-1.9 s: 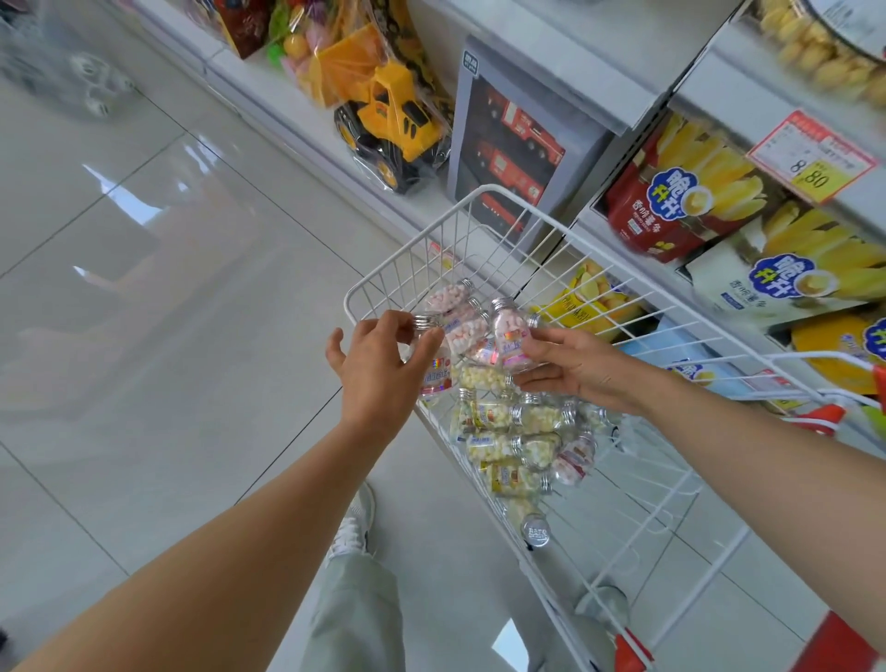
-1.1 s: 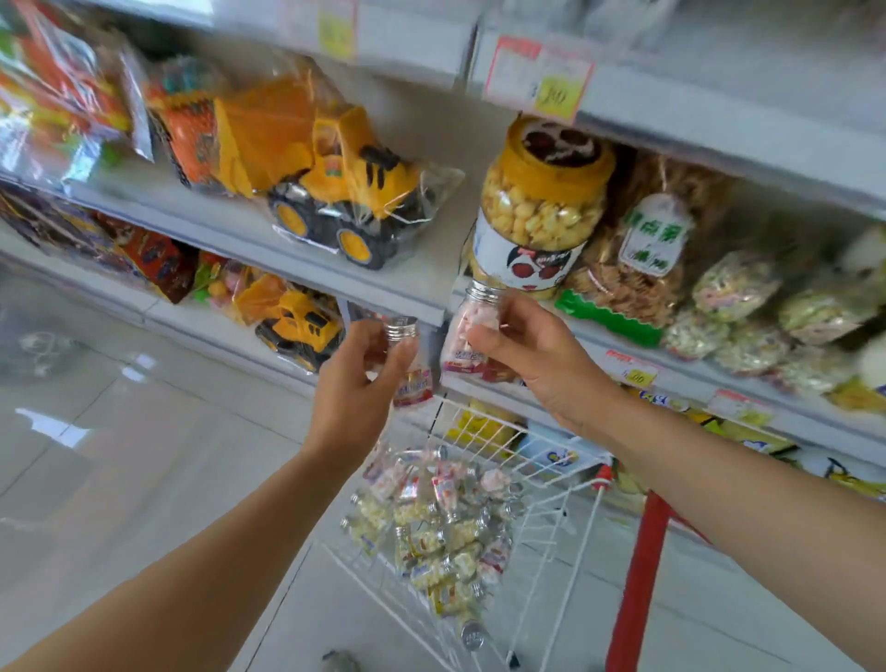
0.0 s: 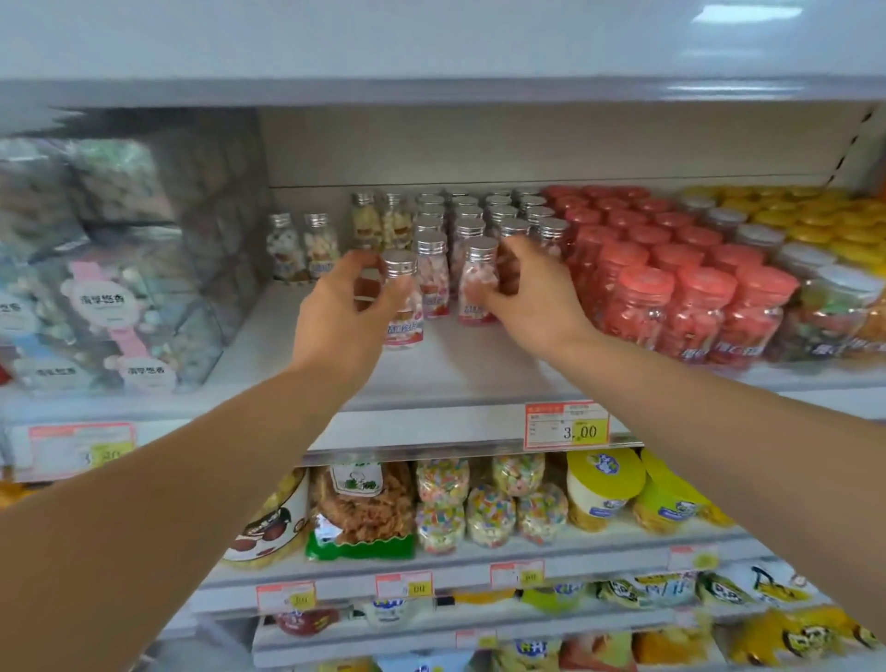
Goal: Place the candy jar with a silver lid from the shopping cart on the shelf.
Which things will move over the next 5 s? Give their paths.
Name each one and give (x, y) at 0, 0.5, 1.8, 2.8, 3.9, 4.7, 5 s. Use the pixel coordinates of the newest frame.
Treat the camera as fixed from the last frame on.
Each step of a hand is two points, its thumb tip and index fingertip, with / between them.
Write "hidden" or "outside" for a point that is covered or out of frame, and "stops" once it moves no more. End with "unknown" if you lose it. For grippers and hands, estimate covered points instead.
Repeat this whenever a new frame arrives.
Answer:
pink candy jar with silver lid: (401, 301) (429, 311) (515, 285) (506, 269) stops
left hand: (408, 267)/(389, 253) (450, 335)/(427, 315) (460, 307)/(468, 233) outside/(182, 657) outside outside outside
right hand: (467, 290)/(489, 268) (475, 273)/(480, 216) (528, 266)/(510, 229) (220, 653)/(232, 648) outside outside outside

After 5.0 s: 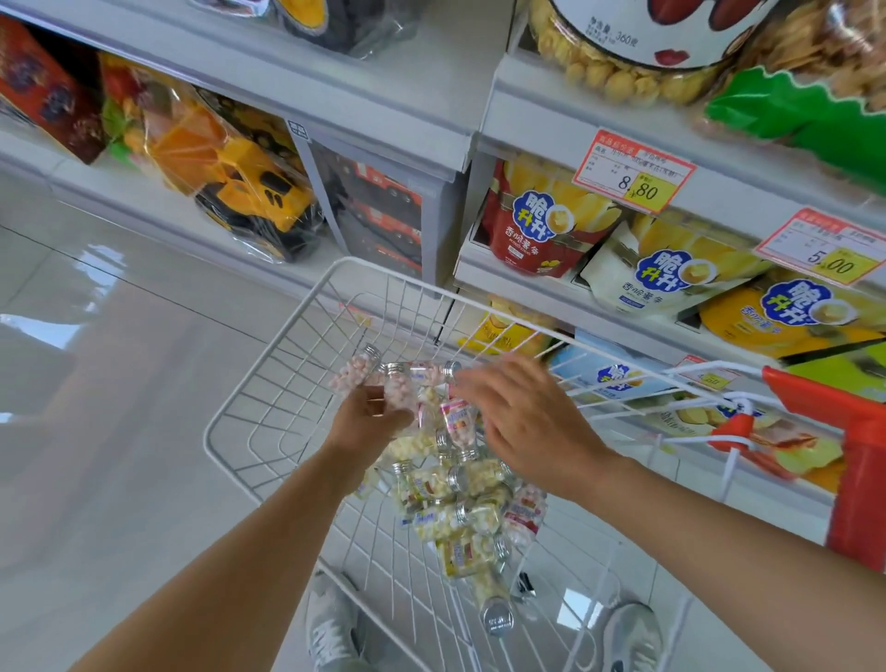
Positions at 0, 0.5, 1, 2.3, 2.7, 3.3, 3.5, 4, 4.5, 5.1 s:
pink candy jar with silver lid: (458, 418) (446, 412) (451, 401) hidden hidden hidden hidden hidden hidden hidden
left hand: (412, 418)/(394, 398) (402, 411)/(379, 381) (406, 408)/(377, 381) unknown
right hand: (487, 408)/(456, 382) (445, 440)/(435, 408) (446, 415)/(457, 382) unknown

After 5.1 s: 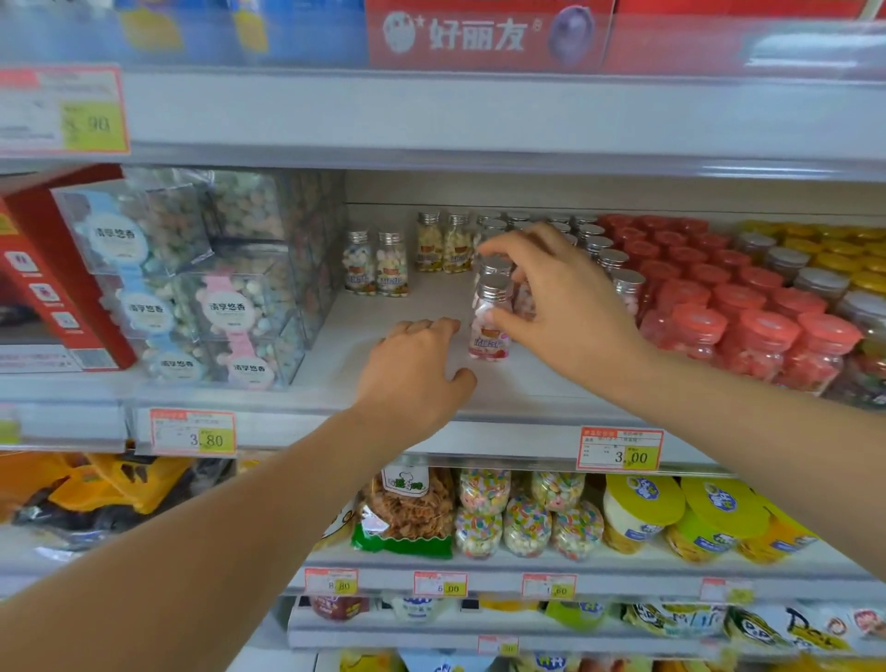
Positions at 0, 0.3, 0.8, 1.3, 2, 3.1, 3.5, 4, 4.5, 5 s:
pink candy jar with silver lid: hidden hidden hidden hidden hidden outside outside (168, 568) (477, 317) (488, 348)
pink candy jar with silver lid: hidden hidden hidden outside outside outside outside (327, 525) (572, 317) (539, 329)
left hand: (469, 358)/(458, 306) (397, 388)/(404, 357) outside outside outside outside outside (226, 535)/(201, 563) (505, 319)/(453, 292) (513, 350)/(464, 323)
right hand: (488, 312)/(484, 251) (418, 369)/(406, 333) outside outside outside outside outside (323, 522)/(321, 517) (554, 318)/(592, 336) (530, 336)/(556, 301)

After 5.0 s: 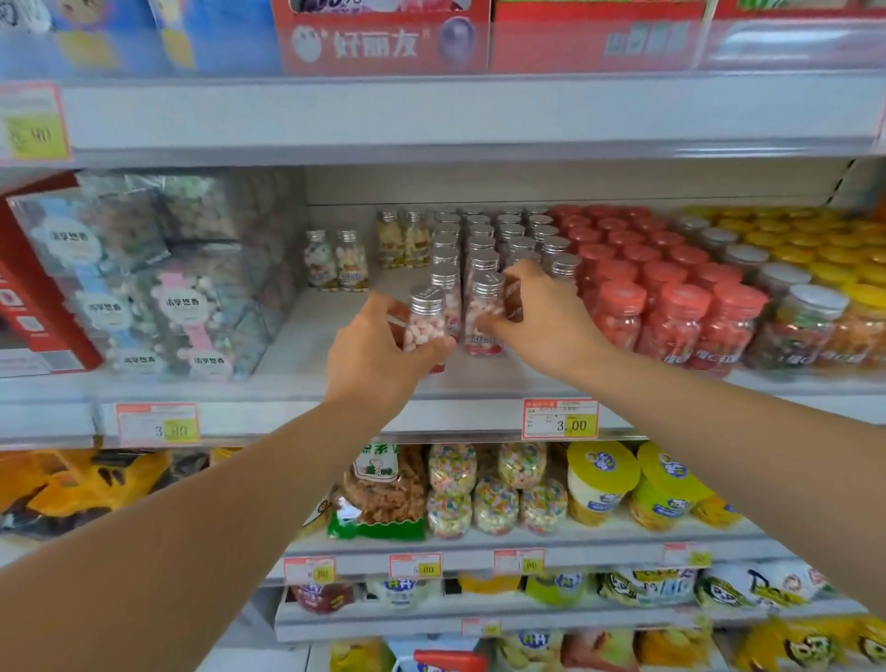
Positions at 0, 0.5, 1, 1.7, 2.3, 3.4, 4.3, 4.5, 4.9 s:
pink candy jar with silver lid: (426, 328) (480, 328) (531, 321) (529, 309) (535, 303) stops
left hand: (454, 331)/(410, 309) (515, 347)/(463, 332) (483, 331)/(470, 305) (477, 313)/(481, 266) (338, 398)/(340, 361) outside outside outside outside
right hand: (475, 319)/(500, 286) (478, 329)/(466, 287) (530, 298)/(524, 271) (527, 285)/(519, 252) (396, 417)/(385, 408) outside outside outside outside

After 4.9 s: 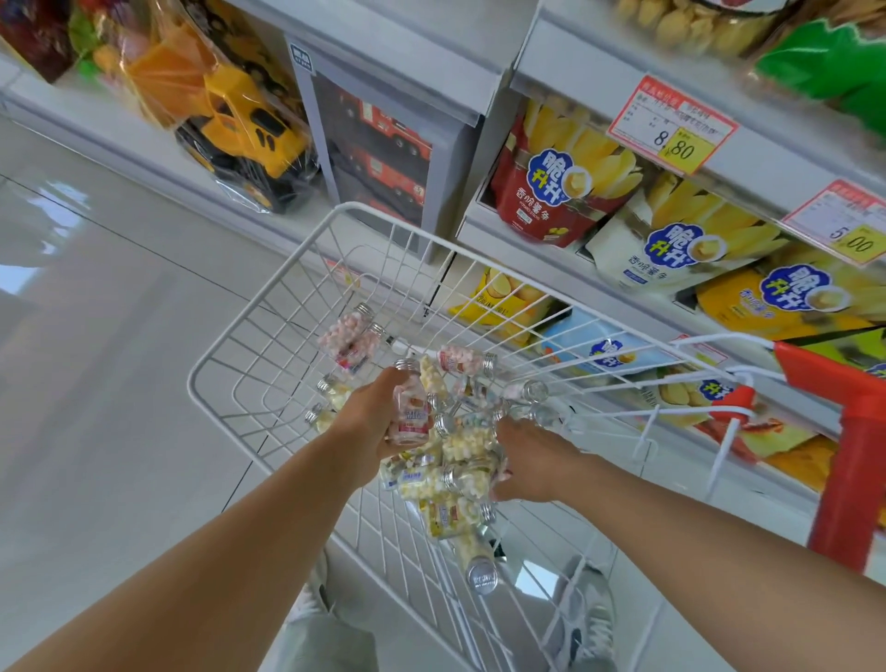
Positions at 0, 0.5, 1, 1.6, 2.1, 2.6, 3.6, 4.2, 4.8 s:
pink candy jar with silver lid: (410, 405) (414, 414) (462, 349) hidden hidden hidden hidden hidden hidden
pink candy jar with silver lid: (503, 468) (503, 466) (537, 345) hidden hidden hidden hidden hidden hidden
left hand: (408, 376)/(416, 392) (413, 386)/(420, 400) (532, 349)/(500, 347) unknown
right hand: (489, 491)/(500, 425) (491, 504)/(497, 420) (493, 418)/(537, 274) unknown

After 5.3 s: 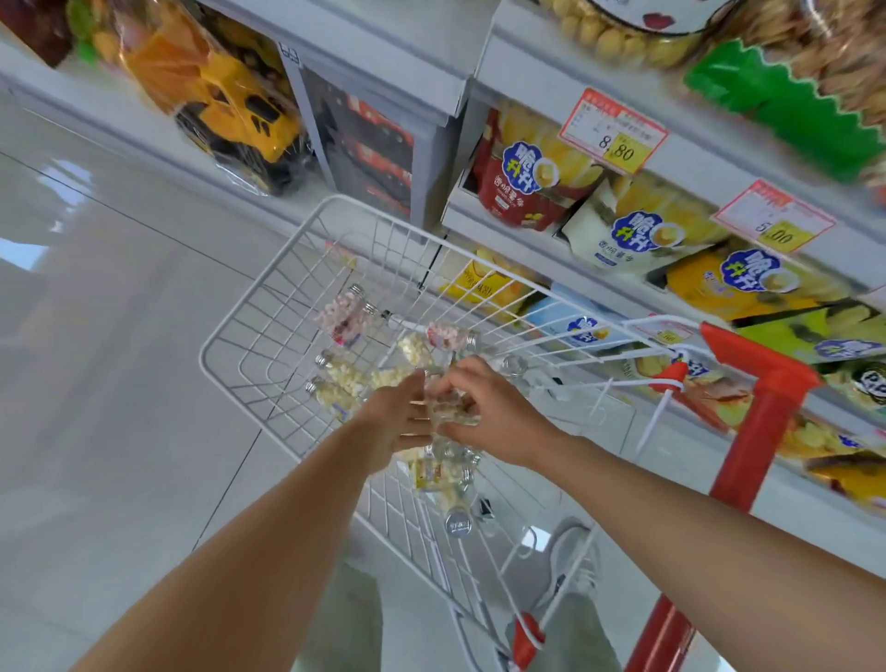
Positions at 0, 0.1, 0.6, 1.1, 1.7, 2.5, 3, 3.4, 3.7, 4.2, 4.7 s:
yellow candy jar with silver lid: (432, 395) (421, 394) (397, 389) (407, 396) (413, 378) hidden hidden hidden hidden hidden hidden
yellow candy jar with silver lid: hidden hidden (448, 419) (450, 422) (460, 395) hidden hidden hidden hidden hidden hidden
left hand: (423, 376)/(439, 403) (423, 381)/(432, 399) (393, 382)/(398, 388) (403, 384)/(402, 391) (397, 361)/(406, 367) unknown
right hand: (438, 428)/(432, 398) (426, 428)/(423, 398) (473, 421)/(463, 386) (479, 430)/(469, 406) (463, 371)/(478, 377) unknown

